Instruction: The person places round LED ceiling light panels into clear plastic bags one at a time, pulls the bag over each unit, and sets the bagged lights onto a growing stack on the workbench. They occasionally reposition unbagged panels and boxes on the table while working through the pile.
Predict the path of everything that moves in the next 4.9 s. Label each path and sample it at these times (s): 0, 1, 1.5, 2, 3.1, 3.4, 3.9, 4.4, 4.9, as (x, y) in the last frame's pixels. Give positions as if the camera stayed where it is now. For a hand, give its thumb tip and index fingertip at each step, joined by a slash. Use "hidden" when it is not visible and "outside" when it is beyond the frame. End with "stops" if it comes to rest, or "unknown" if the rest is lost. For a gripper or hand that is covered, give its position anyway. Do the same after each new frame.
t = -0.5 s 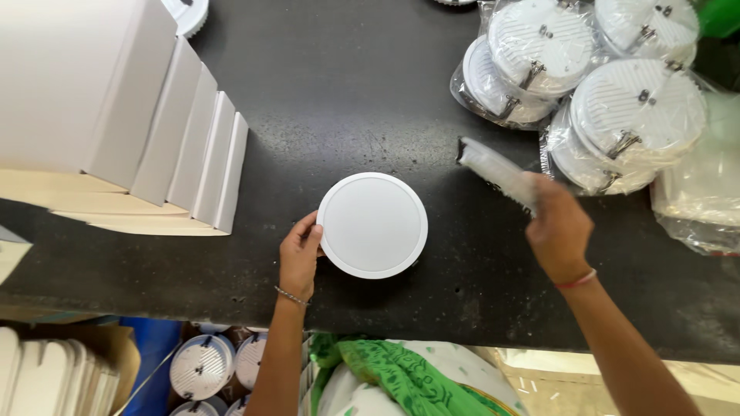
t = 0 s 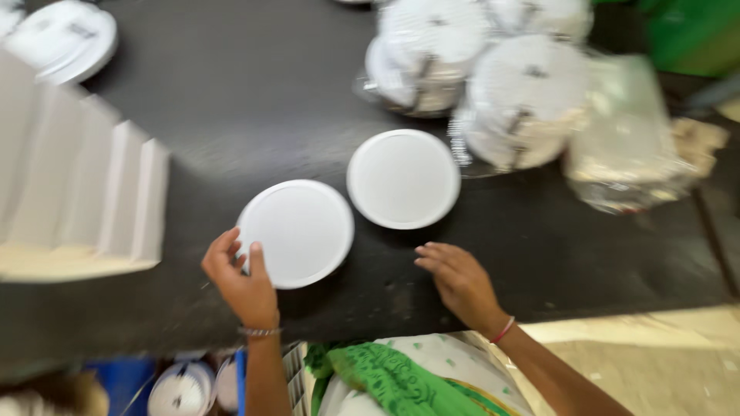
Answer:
clear plastic bag: hidden hidden hidden hidden (688, 124) outside outside (588, 248) (466, 252)
left hand: (256, 247)/(236, 231) (657, 262)/(671, 259) (641, 173)/(640, 158) (646, 149)/(642, 149) (630, 153)/(648, 149) (628, 161)/(650, 148) (719, 169)/(729, 134) (553, 176)/(558, 168) (392, 206)/(402, 208)
right hand: (435, 269)/(421, 260) (624, 163)/(626, 159) (630, 150)/(622, 147) (662, 163)/(669, 144) (716, 168)/(717, 165) outside outside (639, 190)/(640, 181) (497, 167)/(492, 174)

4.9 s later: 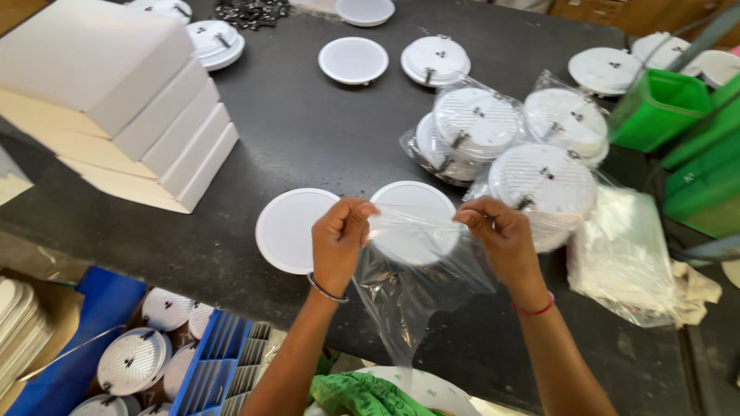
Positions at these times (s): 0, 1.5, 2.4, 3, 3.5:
round white LED panel: (302, 231) (302, 231) (302, 231) (317, 230) (349, 268)
clear plastic bag: (416, 272) (250, 149) (273, 160) (270, 163) (272, 198)
left hand: (367, 206)/(376, 214) (237, 189)/(243, 166) (255, 187)/(268, 159) (253, 191)/(266, 157) (283, 253)/(303, 214)
right hand: (464, 214)/(460, 220) (299, 272)/(288, 243) (322, 265)/(306, 246) (335, 249)/(329, 244) (392, 266)/(384, 259)

